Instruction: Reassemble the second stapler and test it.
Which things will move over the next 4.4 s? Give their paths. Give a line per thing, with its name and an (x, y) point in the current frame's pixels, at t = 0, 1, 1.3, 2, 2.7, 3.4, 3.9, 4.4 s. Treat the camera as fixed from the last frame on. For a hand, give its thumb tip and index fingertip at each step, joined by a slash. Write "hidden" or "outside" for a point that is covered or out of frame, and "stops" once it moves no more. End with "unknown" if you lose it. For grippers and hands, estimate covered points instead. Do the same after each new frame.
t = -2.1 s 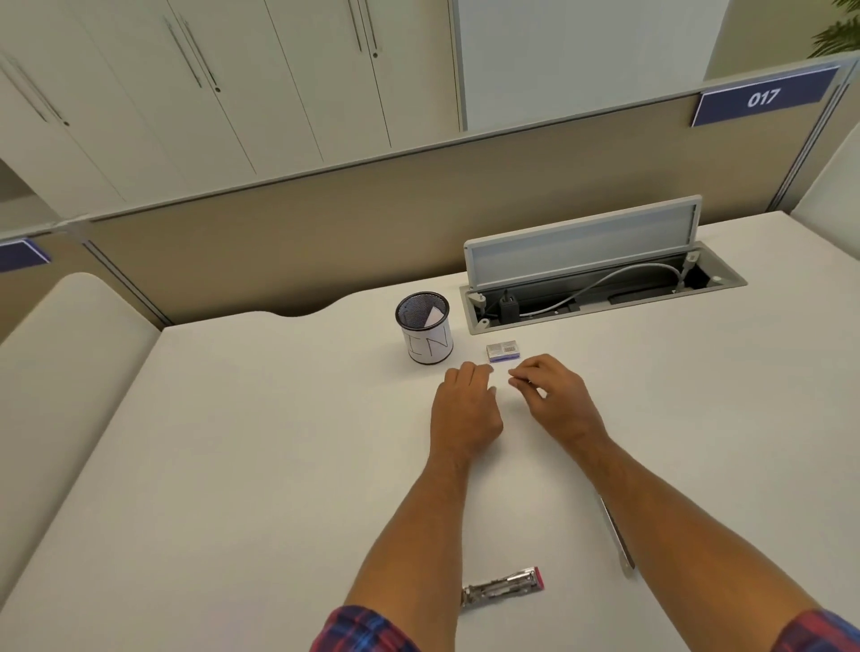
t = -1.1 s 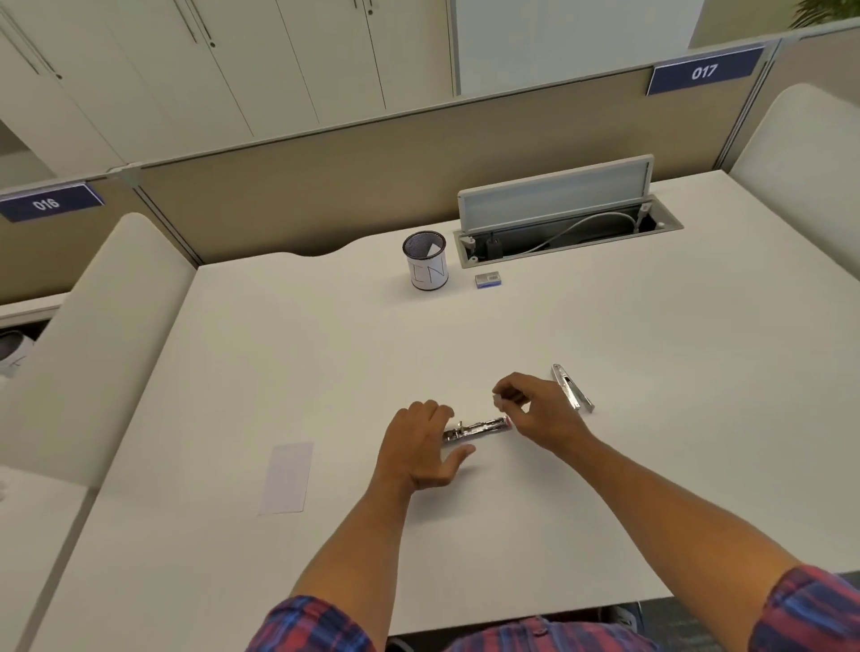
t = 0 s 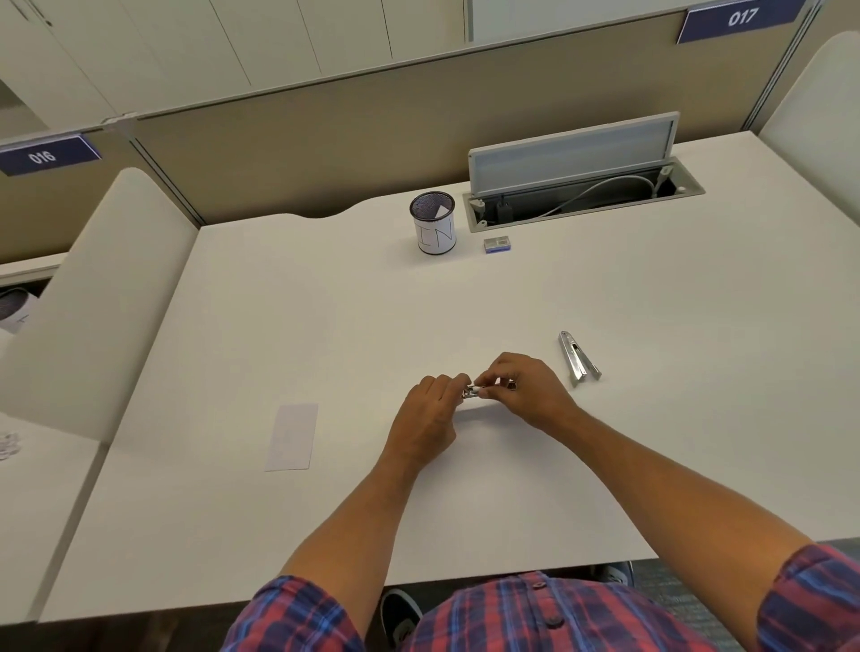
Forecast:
pink and metal stapler: (470, 391) (481, 379) (489, 380) (496, 380) (491, 384) (478, 376) (500, 410) (499, 388)
left hand: (445, 405)/(462, 384) (439, 400)/(468, 370) (435, 406)/(477, 381) (446, 399)/(480, 370) (479, 394)/(475, 377) (502, 388)/(494, 388) (503, 404)/(517, 408) (482, 377)/(484, 387)
right hand: (479, 394)/(477, 388) (515, 380)/(514, 360) (516, 386)/(510, 374) (510, 375)/(510, 380) (516, 368)/(516, 374) (489, 361)/(495, 377) (486, 379)/(494, 384) (483, 353)/(496, 363)

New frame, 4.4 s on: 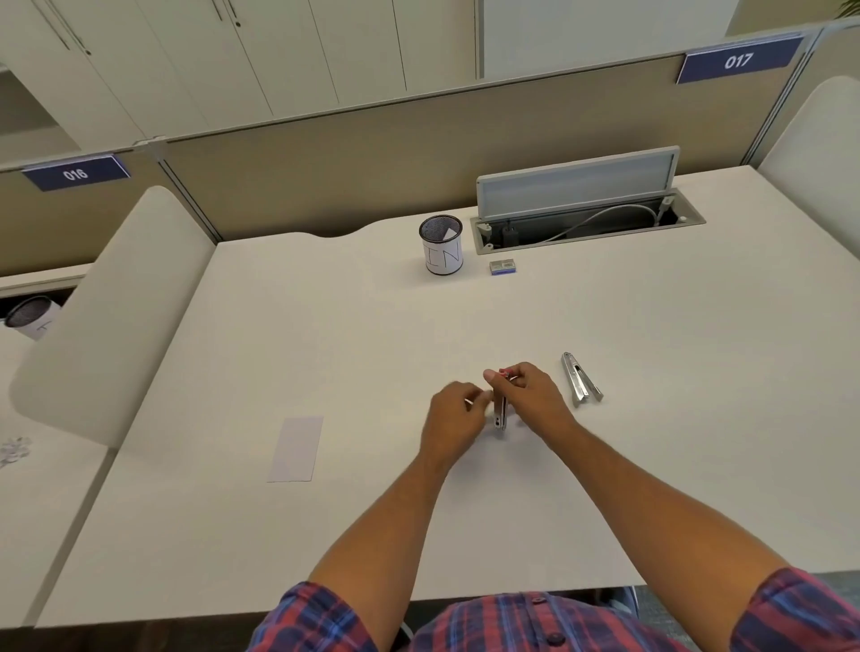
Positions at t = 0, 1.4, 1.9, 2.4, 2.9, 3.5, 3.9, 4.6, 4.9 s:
pink and metal stapler: (501, 406) (508, 412) (480, 378) (514, 357) (495, 389) (524, 368) (529, 364) (529, 363) (520, 386)
small white paper slip: (296, 449) (321, 453) (434, 416) (485, 391) (467, 384) (472, 369) (482, 367) (483, 370) (463, 361)
left hand: (485, 395)/(487, 404) (335, 416)/(313, 419) (433, 388)/(439, 369) (478, 386)/(481, 389) (463, 381)/(473, 379) (456, 375)/(467, 357) (468, 372)/(472, 359) (493, 385)/(482, 369) (470, 374)/(459, 365)
right hand: (487, 370)/(499, 381) (479, 379)/(490, 388) (446, 378)/(468, 394) (488, 369)/(492, 364) (484, 395)/(481, 392) (495, 362)/(501, 370) (497, 355)/(504, 370) (498, 350)/(520, 375) (503, 347)/(503, 373)

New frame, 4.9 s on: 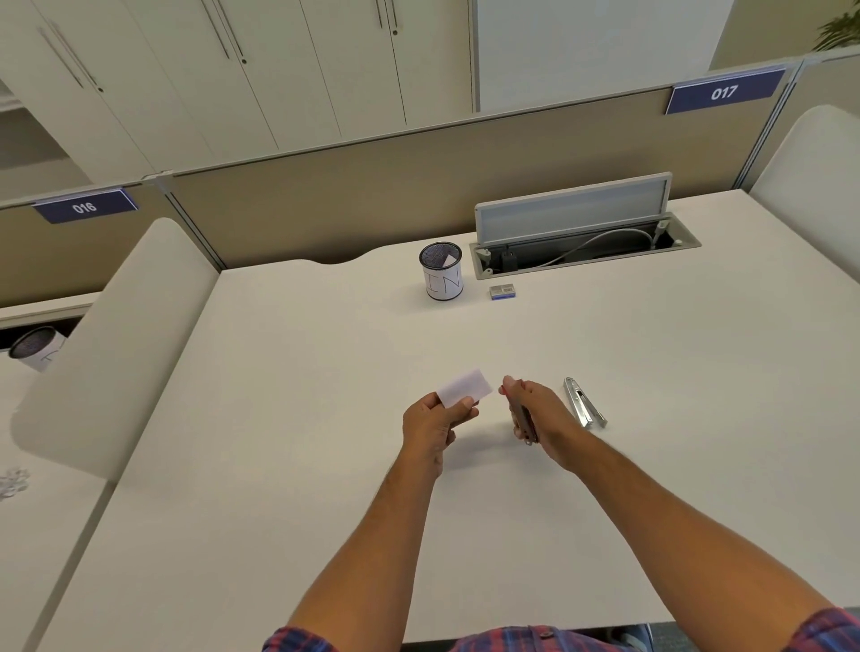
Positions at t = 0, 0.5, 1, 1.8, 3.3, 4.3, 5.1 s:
pink and metal stapler: (523, 414) (514, 413) (494, 409) (505, 419) (500, 418) (536, 398) (535, 390)
small white paper slip: (465, 390) (466, 385) (471, 385) (480, 388) (480, 388) (481, 400) (478, 383)
left hand: (472, 402)/(461, 393) (475, 403)/(466, 391) (481, 400)/(471, 401) (493, 402)/(467, 415) (472, 397)/(485, 403) (450, 390)/(474, 408) (461, 396)/(462, 396)
right hand: (505, 374)/(505, 400) (516, 378)/(488, 396) (488, 400)/(482, 398) (495, 402)/(488, 401) (487, 393)/(482, 408) (496, 400)/(518, 409) (498, 388)/(504, 403)

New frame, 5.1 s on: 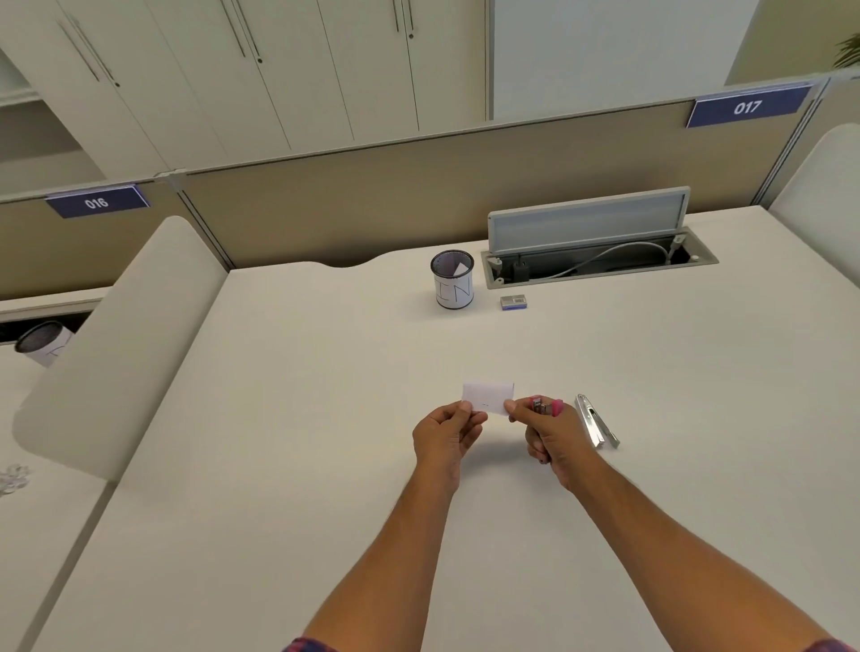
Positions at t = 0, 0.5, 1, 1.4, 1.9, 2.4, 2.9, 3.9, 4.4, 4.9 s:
pink and metal stapler: (547, 407) (516, 314) (488, 237) (473, 244) (467, 276) (494, 377) (506, 427) (498, 429) (496, 426) (484, 415)
silver metal stapler: (595, 423) (595, 423) (595, 423) (595, 423) (595, 423) (595, 423) (595, 423) (596, 425) (566, 420) (577, 416)
small white paper slip: (488, 397) (475, 316) (458, 251) (453, 266) stops
left hand: (470, 409)/(471, 409) (460, 330)/(460, 336) (444, 272)/(439, 261) (450, 281)/(439, 268) (462, 280)/(457, 276) (484, 363)/(492, 382) (497, 414)/(498, 440) (493, 411)/(488, 429) (492, 408)/(488, 426) (474, 407)/(474, 424)
right hand: (509, 404)/(515, 419) (488, 315)/(491, 322) (471, 243)/(477, 252) (455, 251)/(472, 257) (467, 269)/(469, 279) (497, 361)/(492, 379) (513, 408)/(511, 434) (599, 406)/(565, 396) (592, 425)/(583, 421) (579, 446)/(590, 445)

